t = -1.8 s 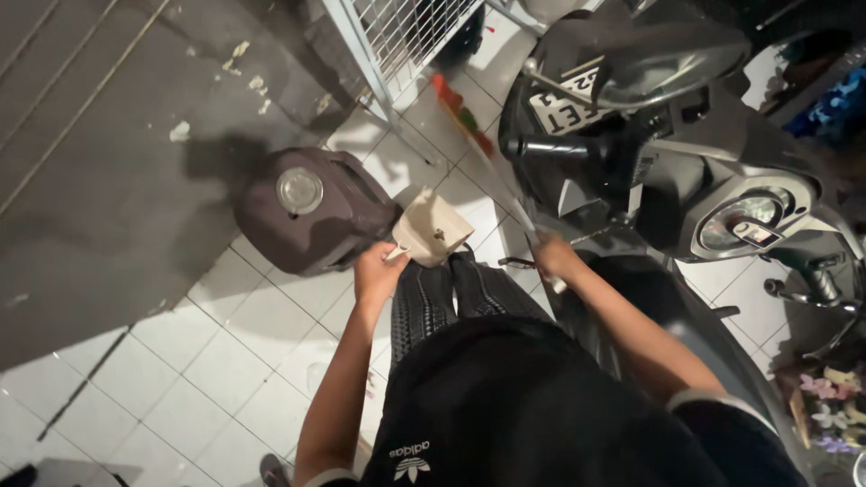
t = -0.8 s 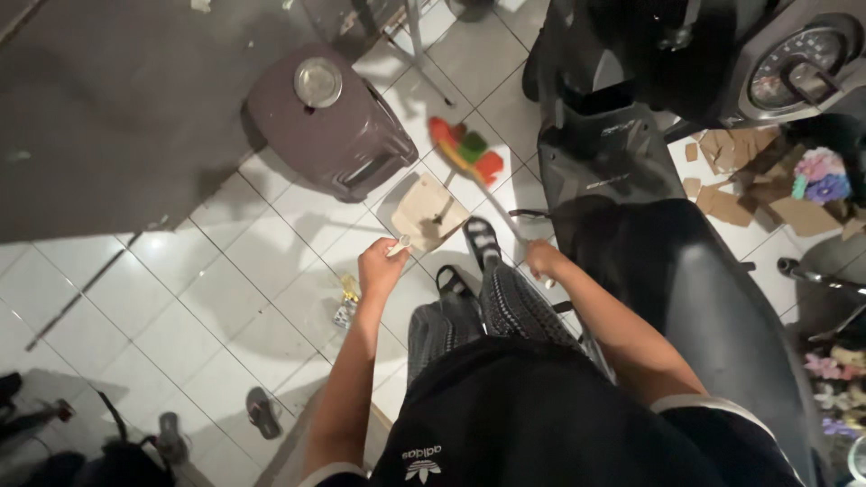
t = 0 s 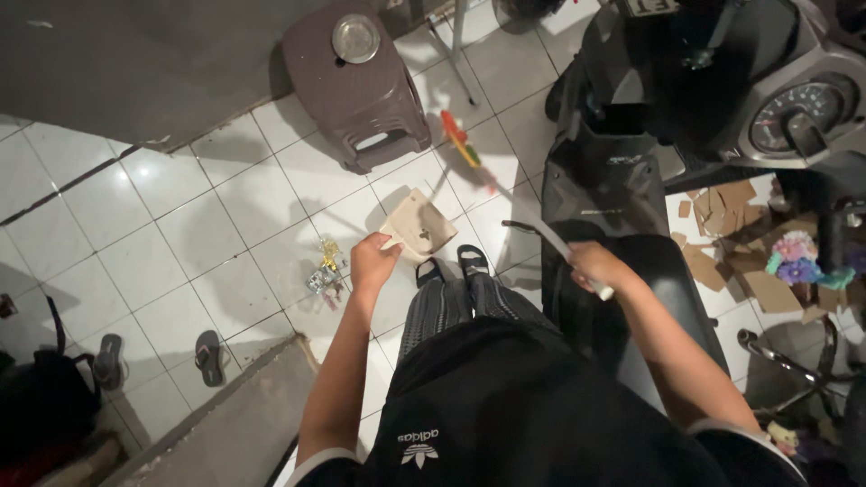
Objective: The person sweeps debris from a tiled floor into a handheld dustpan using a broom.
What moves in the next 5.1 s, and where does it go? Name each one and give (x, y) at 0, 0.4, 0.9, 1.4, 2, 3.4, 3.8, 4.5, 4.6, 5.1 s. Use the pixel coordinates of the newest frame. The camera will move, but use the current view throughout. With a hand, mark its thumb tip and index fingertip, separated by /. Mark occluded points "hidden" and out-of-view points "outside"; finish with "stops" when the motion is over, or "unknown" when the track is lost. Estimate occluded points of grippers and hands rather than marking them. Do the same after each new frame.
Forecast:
broom with red and green bristles: (464, 147) (454, 126) (462, 174) (404, 215) (366, 215) (274, 260) (348, 230) (209, 300) (218, 294) (341, 260)
beige long-handled dustpan: (419, 225) (417, 222) (416, 239) (380, 279) (354, 286) (317, 339) (310, 339) (311, 352) (310, 351) (303, 362)
left hand: (400, 244)/(388, 237) (403, 254)/(393, 247) (399, 268)/(389, 261) (373, 301)/(363, 296) (350, 320)/(341, 311) (309, 362)/(302, 356) (308, 371)/(303, 366) (303, 381)/(297, 379) (304, 383)/(296, 382) (302, 398)/(296, 397)
right hand: (564, 257)/(568, 268) (503, 211)/(505, 210) (542, 256)/(543, 254) (496, 275)/(502, 280) (520, 296)/(509, 274) (428, 299)/(424, 282) (452, 280)/(458, 277) (388, 324)/(381, 302) (394, 318)/(387, 297) (442, 287)/(450, 293)

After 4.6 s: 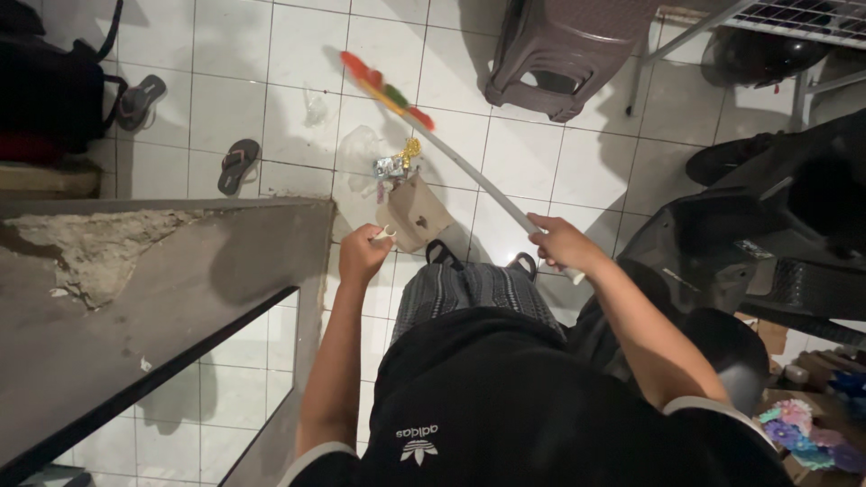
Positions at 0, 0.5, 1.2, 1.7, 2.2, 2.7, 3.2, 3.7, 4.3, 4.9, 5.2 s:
broom with red and green bristles: (387, 99) (477, 157) (371, 111) (381, 103) (374, 147) (413, 267) (404, 325) (391, 239) (364, 162) (413, 208) (408, 166)
beige long-handled dustpan: (415, 214) (401, 219) (392, 238) (395, 218) (445, 233) (502, 291) (495, 322) (466, 264) (473, 177) (480, 210) (492, 229)
left hand: (392, 238)/(382, 233) (381, 250)/(370, 246) (367, 264)/(352, 260) (390, 251)/(376, 252) (461, 274)/(450, 280) (519, 322)/(508, 330) (525, 337)/(519, 350) (509, 279)/(506, 293) (502, 207)/(497, 220) (512, 224)/(504, 240) (517, 224)/(510, 240)
right hand: (531, 237)/(527, 215) (553, 244)/(554, 253) (480, 211)/(473, 208) (541, 168)/(534, 153) (570, 115)/(567, 122) (574, 168)/(570, 171) (488, 220)/(495, 213) (447, 130)/(454, 123) (427, 30)/(430, 29) (477, 26)/(471, 39) (465, 11)/(466, 15)

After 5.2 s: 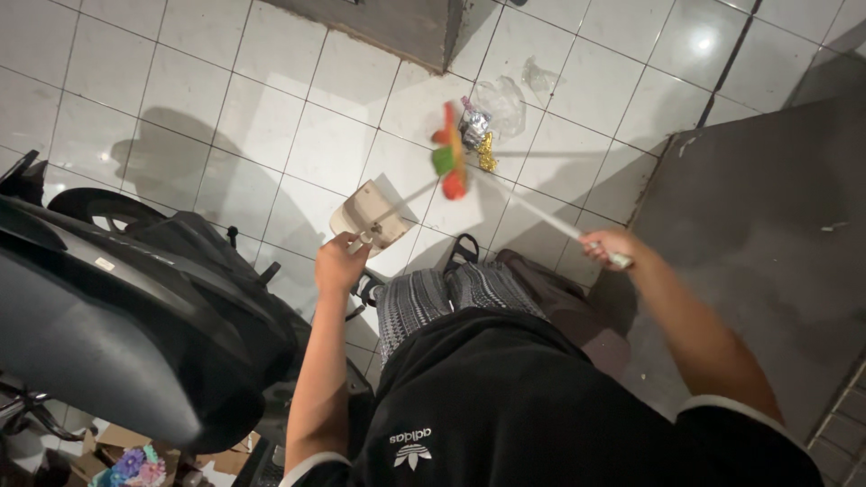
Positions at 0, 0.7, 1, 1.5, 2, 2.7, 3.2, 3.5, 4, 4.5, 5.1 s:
broom with red and green bristles: (453, 153) (530, 89) (461, 113) (394, 136) (515, 110) (401, 127) (314, 80) (376, 93) (478, 101) (513, 82) (492, 115)
beige long-handled dustpan: (369, 221) (422, 202) (411, 207) (371, 215) (399, 189) (377, 201) (299, 196) (313, 181) (440, 155) (509, 152) (406, 167)
gold foil wrapper: (486, 157) (560, 106) stops
silver foil wrapper: (474, 127) (547, 51) (551, 43) stops
clear plastic bag: (501, 104) (580, 65) (587, 65) stops
small clear plastic scrap: (539, 76) (577, 28) (583, 21) stops
left hand: (369, 246)/(355, 236) (378, 234)/(366, 226) (374, 234)/(362, 227) (358, 238)/(342, 231) (367, 226)/(354, 218) (333, 223)/(319, 216) (282, 236)/(269, 231) (292, 223)/(276, 218) (404, 194)/(389, 193) (436, 193)/(420, 191) (395, 215)/(379, 214)
right hand: (575, 238)/(571, 239) (629, 211)/(628, 215) (602, 231)/(600, 231) (522, 218)/(522, 216) (600, 200)/(605, 205) (550, 223)/(546, 215) (440, 157)/(440, 164) (474, 155)/(482, 162) (617, 152)/(628, 160) (691, 159)/(674, 146) (616, 163)/(623, 167)

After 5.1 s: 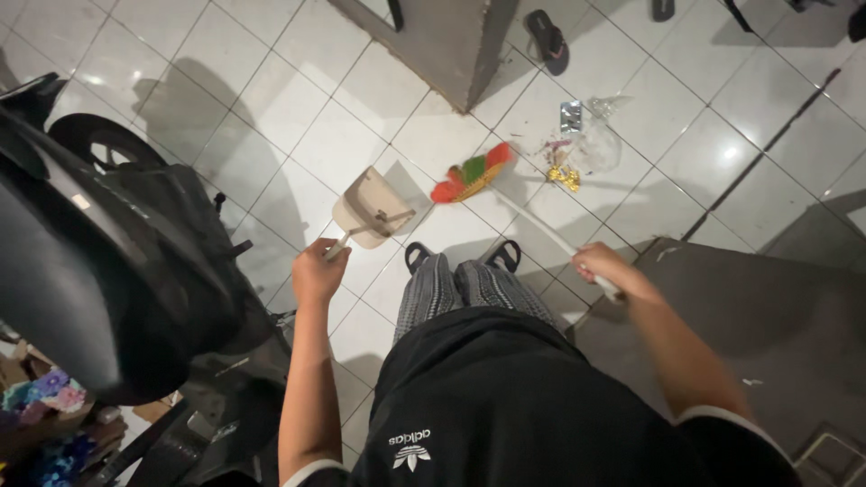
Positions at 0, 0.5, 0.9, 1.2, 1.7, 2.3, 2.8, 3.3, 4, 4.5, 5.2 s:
broom with red and green bristles: (476, 179) (390, 124) (407, 131) (473, 157) (532, 137) (500, 127) (618, 123) (585, 112) (598, 117) (620, 110) (595, 155)
beige long-handled dustpan: (372, 208) (349, 218) (383, 216) (417, 207) (445, 187) (477, 186) (558, 191) (579, 199) (541, 202) (579, 185) (542, 217)
left hand: (347, 250)/(335, 243) (322, 249)/(309, 243) (340, 251)/(328, 244) (372, 237)/(362, 229) (403, 213)/(395, 203) (451, 219)/(437, 212) (516, 227)/(501, 224) (536, 233)/(519, 228) (529, 241)/(511, 238) (544, 227)/(528, 222) (533, 252)/(517, 247)
right hand: (572, 258)/(578, 265) (480, 190)/(481, 199) (494, 196)/(496, 204) (560, 233)/(561, 240) (612, 275)/(607, 280) (604, 225)/(592, 232) (725, 205)/(729, 219) (736, 197)/(740, 208) (704, 190)/(715, 199) (763, 199)/(772, 212) (728, 216)/(725, 230)

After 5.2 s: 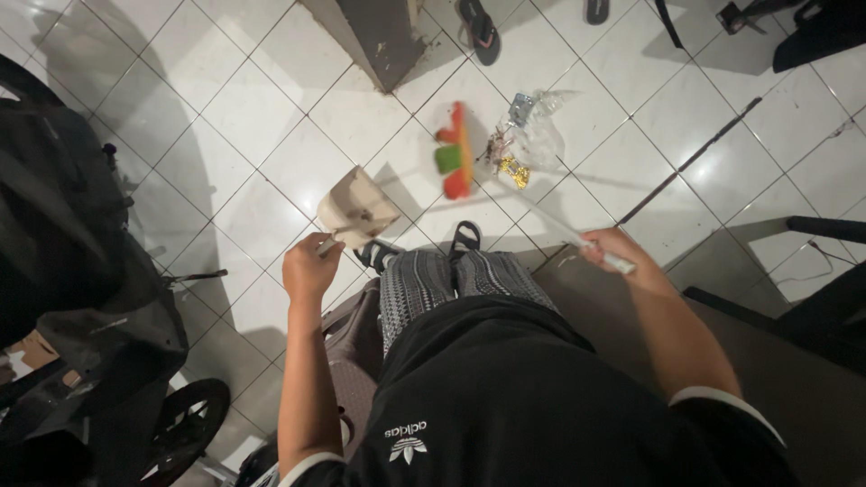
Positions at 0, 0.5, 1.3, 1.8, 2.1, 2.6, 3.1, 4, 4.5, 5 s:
broom with red and green bristles: (459, 153) (550, 133) (447, 121) (566, 133) (558, 113) (444, 115) (529, 123) (508, 107) (390, 176) (304, 213)
beige long-handled dustpan: (357, 208) (427, 177) (411, 186) (412, 172) (432, 173) (422, 183) (423, 145) (473, 164) (382, 253) (341, 283)
gold foil wrapper: (514, 170) (549, 178) (550, 158) (565, 153) (571, 150) (580, 142) stops
silver foil wrapper: (521, 108) (521, 108) (521, 108) (521, 108) (579, 94) stops
clear plastic bag: (543, 141) (580, 131) (601, 128) (601, 128) (616, 127) stops
left hand: (340, 243)/(327, 236) (368, 227)/(355, 219) (374, 221)/(361, 212) (374, 213)/(360, 205) (380, 211)/(367, 202) (363, 203)/(352, 192) (392, 179)/(381, 170) (447, 201)/(433, 196) (381, 300)/(366, 297) (335, 351)/(324, 351)
right hand: (574, 232)/(571, 246) (641, 221)/(641, 232) (585, 221)/(588, 237) (650, 232)/(650, 243) (652, 241)/(651, 250) (562, 233)/(562, 243) (606, 217)/(611, 232) (690, 184)/(689, 194) (579, 182)/(575, 183) (448, 209)/(453, 213)

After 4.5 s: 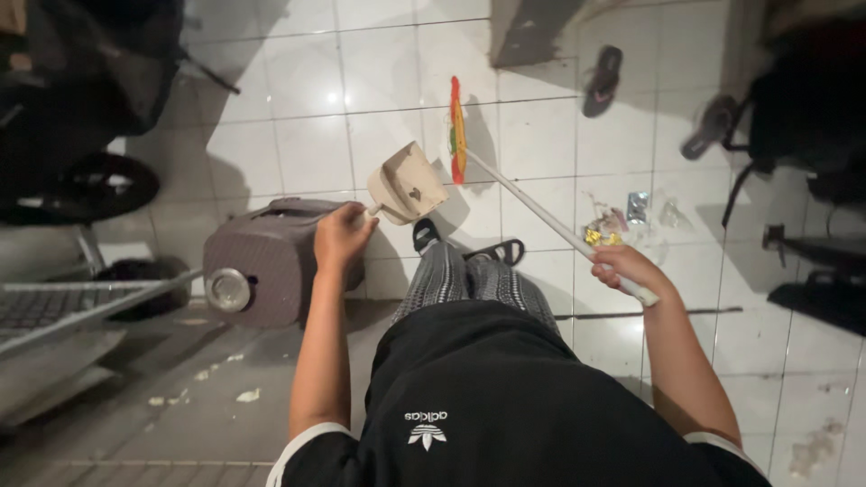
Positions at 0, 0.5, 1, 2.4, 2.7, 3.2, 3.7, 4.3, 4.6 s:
broom with red and green bristles: (457, 131) (362, 99) (422, 96) (430, 7) outside outside outside outside outside
beige long-handled dustpan: (407, 184) (353, 180) (379, 155) (380, 104) (374, 37) outside outside outside outside
left hand: (375, 220)/(363, 207) (303, 229)/(292, 222) (325, 206)/(314, 199) (342, 138)/(330, 134) (338, 79)/(324, 76) outside outside outside outside
right hand: (594, 258)/(590, 257) (475, 196)/(477, 202) (507, 195)/(503, 203) (528, 173)/(527, 166) (534, 107)/(533, 106) (503, 27)/(503, 27) outside (471, 7)/(470, 12) (491, 42)/(491, 46)

